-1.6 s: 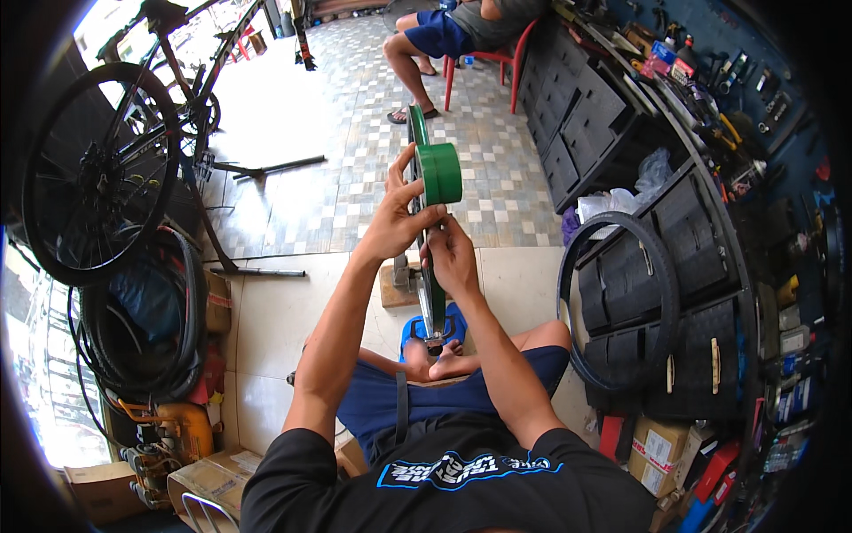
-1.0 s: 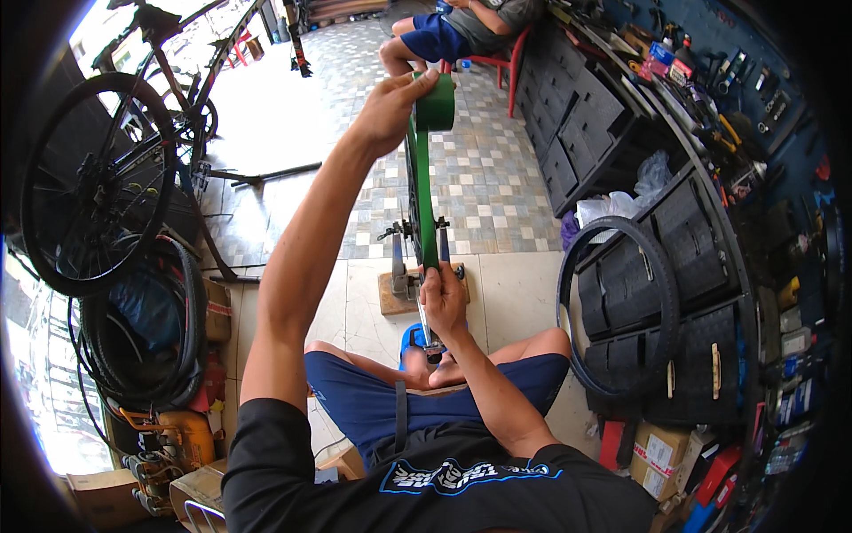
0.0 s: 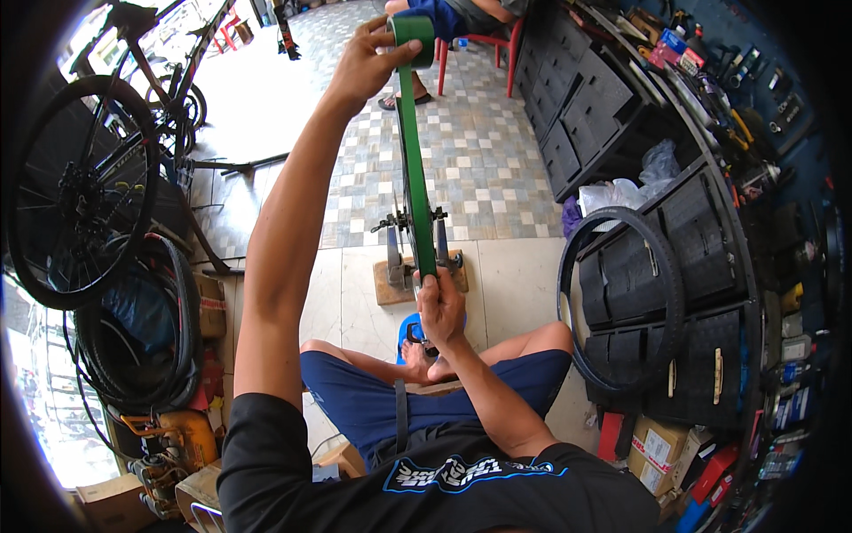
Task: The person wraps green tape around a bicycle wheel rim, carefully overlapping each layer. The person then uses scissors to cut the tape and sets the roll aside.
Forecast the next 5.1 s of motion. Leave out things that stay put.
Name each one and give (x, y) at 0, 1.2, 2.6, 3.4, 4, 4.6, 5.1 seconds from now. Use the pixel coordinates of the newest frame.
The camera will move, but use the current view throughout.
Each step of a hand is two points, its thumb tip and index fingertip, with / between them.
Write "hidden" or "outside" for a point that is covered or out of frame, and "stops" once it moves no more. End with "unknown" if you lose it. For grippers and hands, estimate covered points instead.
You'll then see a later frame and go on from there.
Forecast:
green tape roll: (413, 41) (408, 75) (408, 77) (409, 76) (414, 83) (411, 79) (426, 132)
bicycle wheel with green-taped rim: (418, 219) (420, 217) (420, 218) (421, 223) (425, 230) (425, 226) (425, 240)
left hand: (421, 50)/(411, 44) (418, 90)/(408, 81) (416, 99)/(405, 89) (419, 99)/(413, 100) (425, 107)/(418, 108) (421, 105)/(412, 104) (431, 177)/(424, 158)
right hand: (428, 277)/(418, 277) (428, 282)/(420, 281) (430, 282)/(421, 278) (406, 325)/(429, 275) (381, 169)/(419, 131) (427, 383)/(443, 350) (436, 223)/(445, 195)

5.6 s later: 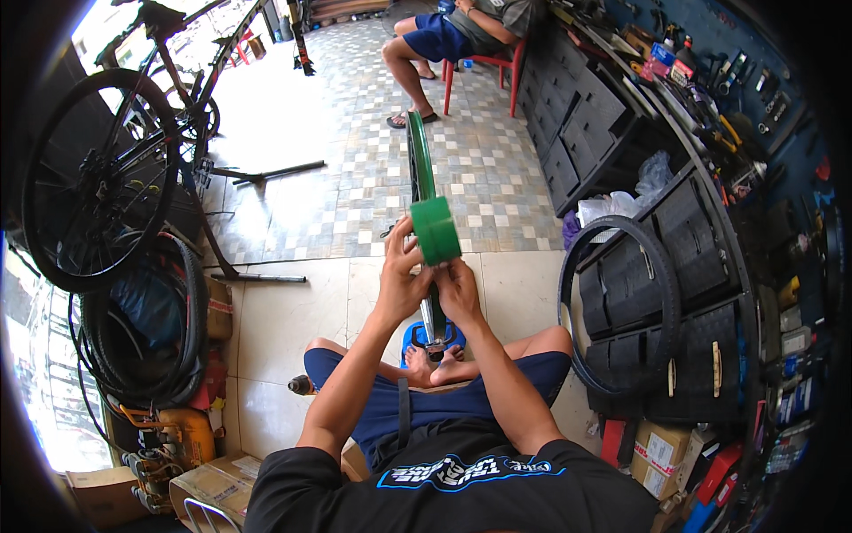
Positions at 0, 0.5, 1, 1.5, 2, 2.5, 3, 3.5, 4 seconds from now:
green tape roll: (435, 231) (454, 198) (449, 77) (436, 60) (413, 52) (439, 33) (420, 48) (420, 64) (416, 76)
left hand: (435, 261)/(444, 243) (460, 221)/(461, 194) (450, 59)/(456, 68) (444, 71)/(444, 68) (421, 65)/(419, 55) (443, 37)/(446, 29) (429, 66)/(419, 56) (428, 79)/(417, 71) (424, 92)/(416, 85)
right hand: (433, 262)/(427, 257) (436, 280)/(426, 284) (436, 285)/(428, 289) (437, 289)/(428, 296) (433, 286)/(426, 292) (434, 283)/(426, 285) (435, 285)/(426, 288) (433, 290)/(425, 291) (433, 292)/(426, 294)

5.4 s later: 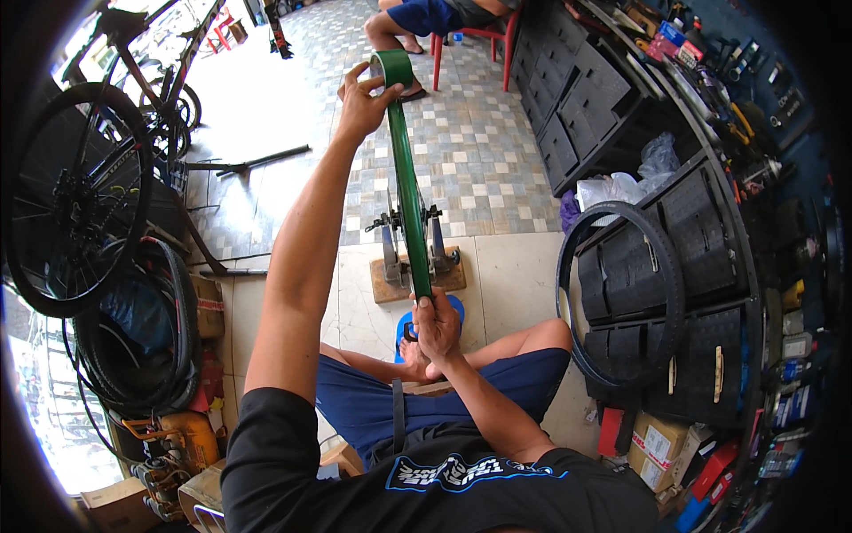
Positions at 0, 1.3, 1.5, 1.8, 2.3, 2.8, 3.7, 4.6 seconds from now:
green tape roll: (391, 71) (392, 70) (394, 75) (395, 77) (393, 75) (394, 116) (375, 301) (416, 164)
bicycle wheel with green-taped rim: (411, 216) (409, 221) (411, 222) (412, 225) (409, 225) (411, 236) stops
left hand: (403, 89)/(393, 79) (405, 90)/(403, 96) (408, 96)/(405, 102) (410, 102)/(407, 105) (408, 98)/(406, 101) (414, 152)/(409, 152) (415, 319)/(404, 295) (419, 163)/(433, 153)
right hand: (421, 300)/(414, 298) (378, 271)/(415, 212) (366, 211)/(410, 160) (362, 171)/(408, 132) (390, 323)/(421, 261) (378, 265)/(414, 207) (421, 291)/(424, 267) (416, 235)/(415, 217)

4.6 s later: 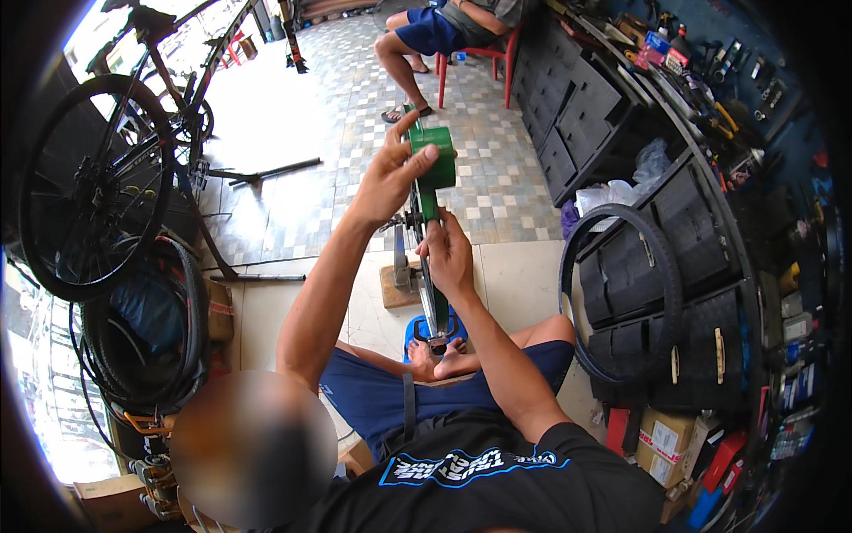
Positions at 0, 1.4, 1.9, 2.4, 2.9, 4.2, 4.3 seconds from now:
green tape roll: (433, 157) (417, 98) (413, 99) (409, 101) (409, 102) (416, 119) (416, 120)
bicycle wheel with green-taped rim: (426, 223) (420, 214) (426, 221) (426, 223) (428, 224) (427, 240) (427, 240)
left hand: (435, 154)/(446, 149) (425, 122)/(423, 110) (425, 125)/(419, 113) (422, 128)/(415, 116) (420, 127)/(414, 117) (430, 146)/(427, 148) (429, 147)/(426, 148)
right hand: (429, 225)/(428, 211) (423, 258)/(425, 238) (445, 255)/(441, 233) (442, 254)/(439, 233) (443, 252)/(441, 231) (397, 228)/(428, 182) (401, 244)/(431, 197)

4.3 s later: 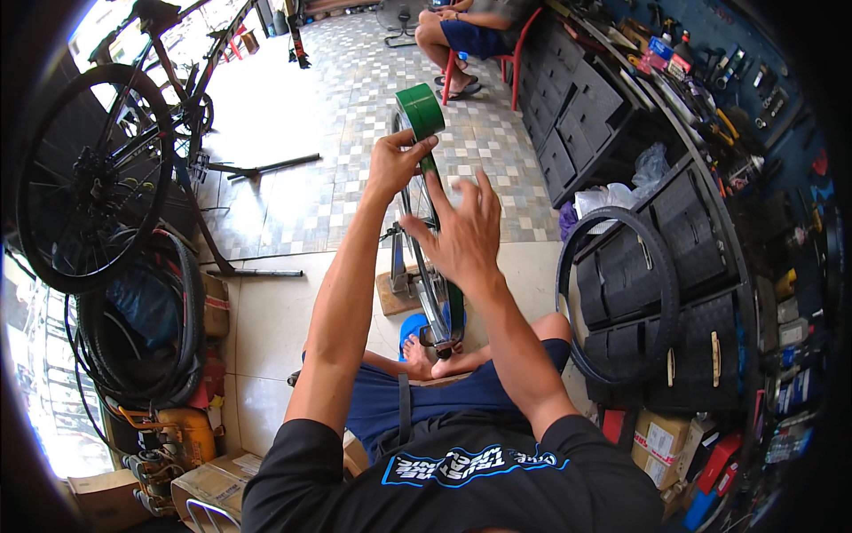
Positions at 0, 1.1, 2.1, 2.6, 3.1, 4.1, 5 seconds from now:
green tape roll: (419, 112) (453, 201) (423, 71) (415, 82) (409, 89) stops
bicycle wheel with green-taped rim: (429, 232) (424, 225) (431, 214) stops
left hand: (432, 139)/(428, 141) (470, 235)/(473, 217) (429, 81)/(426, 76) (423, 92)/(418, 86) (420, 102)/(413, 93) (420, 110)/(413, 100) (422, 117)/(415, 122)
right hand: (403, 234)/(434, 188) (447, 235)/(437, 237) (447, 257)/(436, 253) (443, 261)/(437, 254) (444, 262)/(437, 253) (444, 266)/(438, 254) (410, 231)/(434, 184)

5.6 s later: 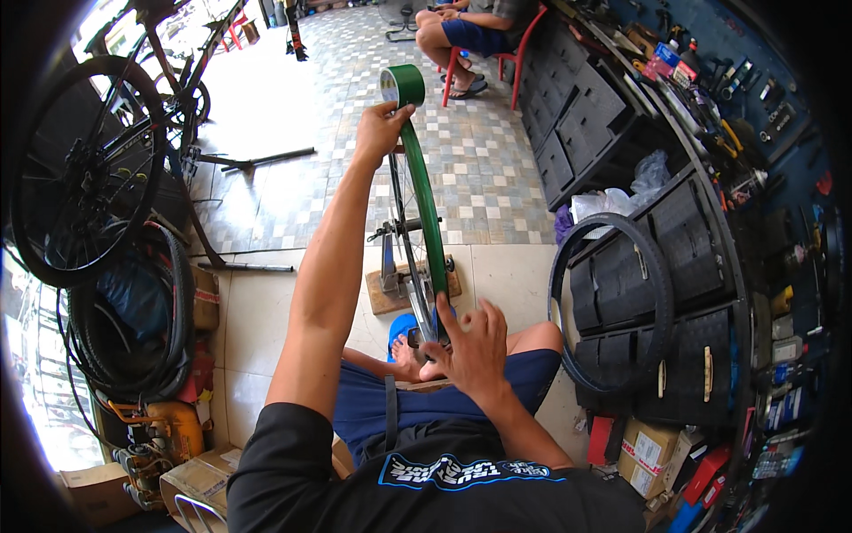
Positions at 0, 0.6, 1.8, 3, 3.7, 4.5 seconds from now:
green tape roll: (402, 87) (418, 131) (418, 207) (340, 292) (406, 320) (704, 363)
bicycle wheel with green-taped rim: (421, 224) (423, 236) (440, 251) (428, 256) (425, 247) (433, 235)
left hand: (415, 108)/(407, 111) (431, 170)/(424, 161) (423, 238)/(424, 219) (319, 300)/(343, 295) (392, 324)/(403, 339) (418, 202)/(379, 169)
right hand: (420, 345)/(440, 296) (433, 205)/(430, 200) (414, 221)/(415, 210) (424, 197)/(412, 204) (492, 202)/(462, 188) (701, 374)/(705, 374)

